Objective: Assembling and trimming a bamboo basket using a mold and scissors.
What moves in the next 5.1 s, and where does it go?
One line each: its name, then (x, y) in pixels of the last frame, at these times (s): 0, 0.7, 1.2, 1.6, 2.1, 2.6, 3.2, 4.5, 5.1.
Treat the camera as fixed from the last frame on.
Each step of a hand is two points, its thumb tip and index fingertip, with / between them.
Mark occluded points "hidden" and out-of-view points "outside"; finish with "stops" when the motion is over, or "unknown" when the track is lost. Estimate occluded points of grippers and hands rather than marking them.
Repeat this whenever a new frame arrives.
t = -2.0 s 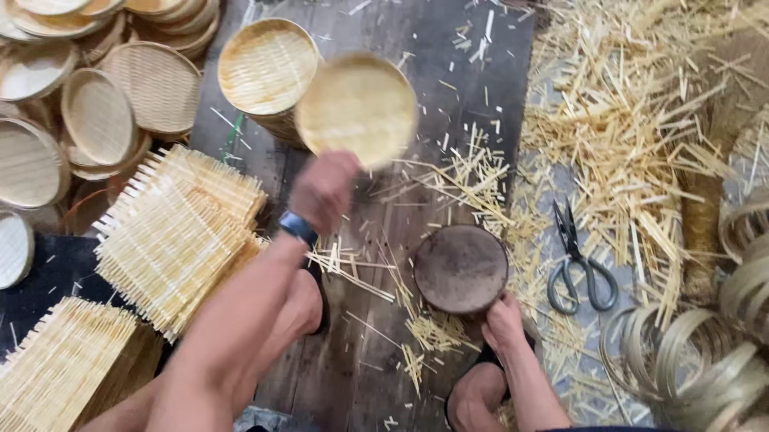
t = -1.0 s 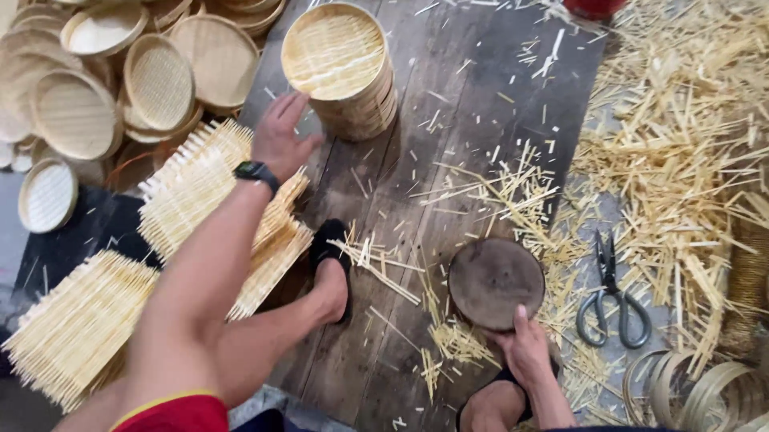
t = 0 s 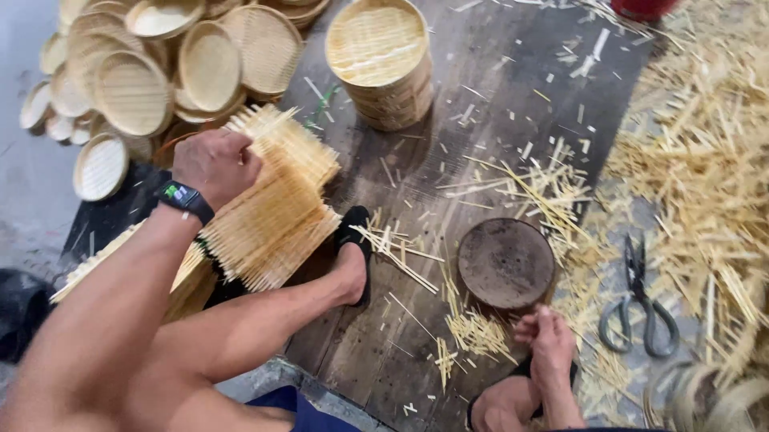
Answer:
woven bamboo mat: (240, 150) (518, 263) (531, 255) (528, 263) stops
thin bamboo hoop: hidden hidden hidden outside (718, 350) (578, 300) (566, 324) (544, 318) (521, 269)
left hand: (253, 151)/(248, 149) (460, 247)/(450, 235) (463, 236)/(454, 224) (443, 209)/(431, 193) (597, 254)/(616, 272) (527, 221)/(517, 248) (540, 233)/(554, 273) (535, 236)/(517, 253) (487, 225)/(482, 225)
right hand: (538, 311)/(529, 314) (540, 287)/(554, 293) (708, 380)/(725, 380) outside (644, 414)/(659, 409) (663, 321)/(627, 335) (623, 311)/(658, 293) (632, 296)/(635, 336) (579, 283)/(583, 278)

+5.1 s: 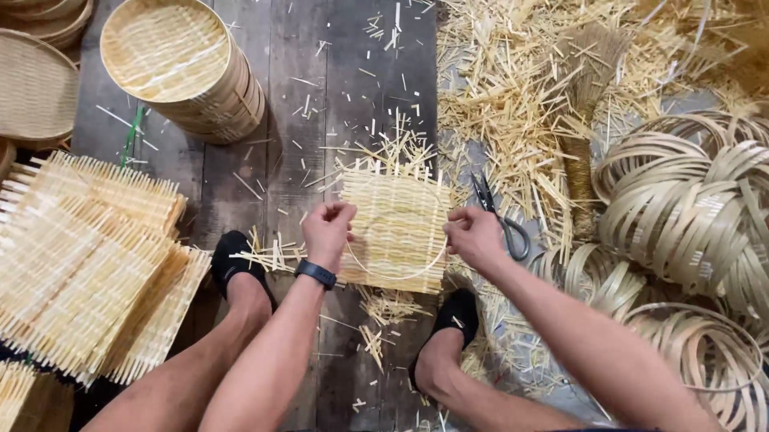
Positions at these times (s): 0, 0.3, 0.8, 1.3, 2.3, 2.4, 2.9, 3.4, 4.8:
woven bamboo mat: (394, 228) (394, 228) (394, 228) (394, 228) (412, 201) (415, 199) (412, 212) (400, 224) (418, 217)
thin bamboo hoop: (398, 234) (396, 232) (392, 236) (401, 237) (407, 219) (407, 217) (404, 231) (398, 232) hidden
loose bamboo strips: hidden hidden hidden (359, 227) (418, 73) hidden hidden hidden hidden
left hand: (353, 205)/(349, 207) (356, 219)/(351, 215) (351, 225)/(346, 223) (358, 224)/(350, 221) (439, 104)/(438, 98) (450, 105)/(448, 73) (405, 190)/(409, 189) (407, 171)/(402, 177) (412, 232)/(375, 191)
right hand: (446, 225)/(448, 220) (439, 228)/(443, 224) (437, 230)/(441, 226) (442, 233)/(447, 228) (379, 262)/(387, 210) (380, 266)/(387, 215) (390, 260)/(383, 223) (418, 188)/(410, 187) (491, 245)/(510, 230)

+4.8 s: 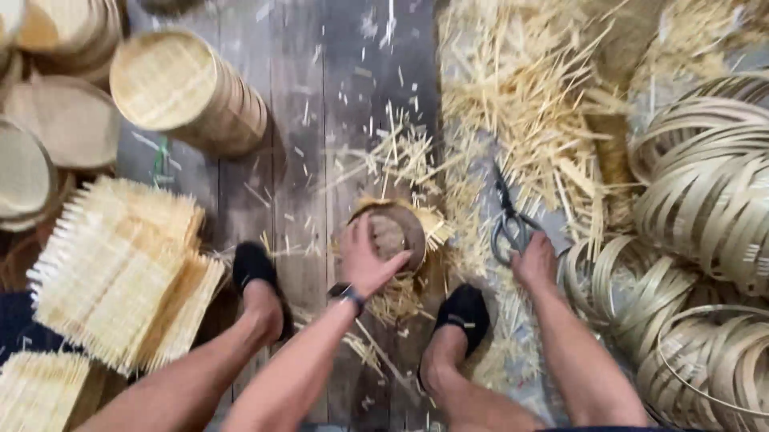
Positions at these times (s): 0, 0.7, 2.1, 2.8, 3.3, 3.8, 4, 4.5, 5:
round dark wooden mold: (389, 236) (400, 241) (418, 245) (408, 242) (408, 237) (412, 239) (414, 246) (412, 247) (409, 232)
woven bamboo mat: (402, 240) (420, 249) (406, 228) (373, 232) (377, 216) hidden hidden hidden hidden
metal scissors: (511, 218) (468, 255) (490, 242) (487, 242) (494, 234) (482, 230) (488, 234) (481, 236) (536, 224)
left hand: (406, 253)/(365, 215) (428, 260)/(387, 218) (437, 268)/(410, 215) (417, 276)/(431, 223) (422, 267)/(409, 209) (432, 263)/(413, 210) (427, 271)/(422, 214) (415, 277)/(439, 233) (431, 252)/(415, 206)
right hand: (512, 253)/(533, 235) (471, 274)/(493, 246) (505, 250)/(514, 242) (494, 253)/(503, 235) (502, 236)/(512, 233) (501, 232)/(506, 229) (494, 243)/(510, 236) (489, 244)/(512, 230) (522, 230)/(530, 248)

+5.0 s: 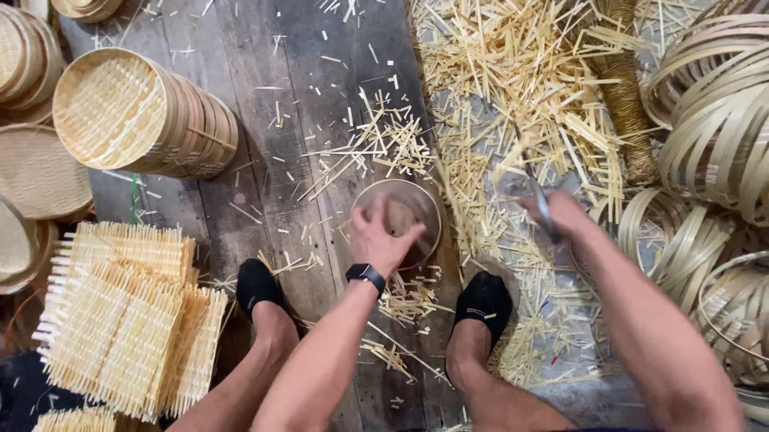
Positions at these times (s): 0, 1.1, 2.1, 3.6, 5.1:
round dark wooden mold: (398, 223) (412, 251) (412, 251) (441, 249) (407, 266)
woven bamboo mat: hidden hidden hidden (357, 235) (85, 111)
thin bamboo hoop: (396, 224) (418, 243) (411, 245) hidden hidden
metal scissors: (537, 194) (517, 186) stops
left hand: (423, 243)/(399, 196) (418, 197)/(413, 196) (373, 233)/(365, 233) (313, 230)/(326, 231) (139, 170)/(124, 143)
right hand: (523, 202)/(534, 220) (449, 228)/(454, 228) (453, 250)/(455, 256) (459, 270)/(461, 241) (457, 245)/(460, 249)

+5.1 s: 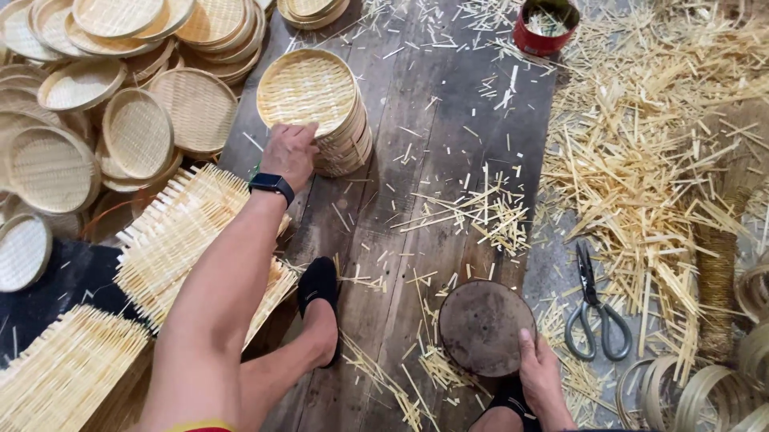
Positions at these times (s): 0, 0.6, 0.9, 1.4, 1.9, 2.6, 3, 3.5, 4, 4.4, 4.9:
round dark wooden mold: (487, 328) (456, 303) (456, 303) (456, 303) hidden hidden hidden hidden hidden hidden hidden
woven bamboo mat: (308, 94) (319, 104) stops
woven bamboo mat: (174, 252) (188, 256) (189, 247) (408, 251) (451, 296) (477, 296) stops
thin bamboo hoop: hidden hidden hidden hidden hidden outside (595, 372) (515, 413) (517, 302) (518, 343) (485, 289)
left hand: (313, 149)/(318, 126) (219, 306)/(200, 277) (209, 299)/(211, 293) (395, 306)/(410, 289) (406, 287)/(403, 281) (413, 251)/(393, 231) (536, 301)/(552, 306) (523, 281)/(510, 347) (458, 243)/(476, 265) (485, 262)/(472, 290) (435, 241)/(427, 258)
right hand: (522, 332)/(518, 337) (480, 340)/(469, 351) (484, 340)/(474, 346) (537, 317)/(507, 310) (493, 314)/(498, 313) outside outside/(586, 427) (514, 345)/(511, 324) (606, 293)/(583, 290) (589, 291)/(570, 315) (541, 301)/(543, 293)

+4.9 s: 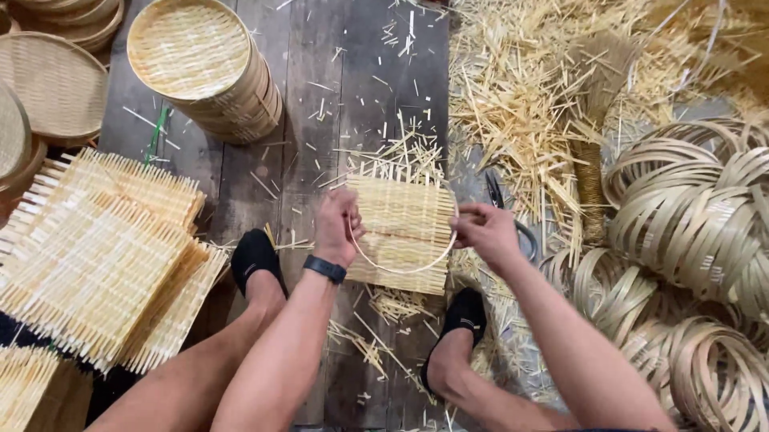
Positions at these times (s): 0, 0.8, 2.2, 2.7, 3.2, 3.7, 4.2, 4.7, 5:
metal scissors: (501, 206) (501, 206) (501, 206) (501, 206) (501, 206) (501, 206) (498, 239) (494, 274) (468, 253)
woven bamboo mat: (398, 234) (398, 234) (411, 213) (422, 176) (403, 219) (433, 221) (414, 254) (421, 250) (409, 241)
thin bamboo hoop: (402, 228) (391, 239) (403, 231) (411, 196) (401, 234) hidden hidden hidden hidden
left hand: (348, 190)/(343, 207) (351, 230)/(345, 223) (392, 190)/(398, 196) (404, 166)/(409, 164) (394, 187)/(388, 201) (404, 236)/(405, 218) (410, 259)/(375, 213) (415, 275)/(418, 221) (416, 261)/(393, 212)
right hand: (451, 224)/(452, 218) (434, 235)/(439, 230) (374, 273)/(372, 231) (383, 247)/(381, 212) (412, 198)/(409, 199) (547, 280)/(550, 287) (489, 271)/(512, 258) (475, 292)/(491, 284) (466, 269)/(488, 253)

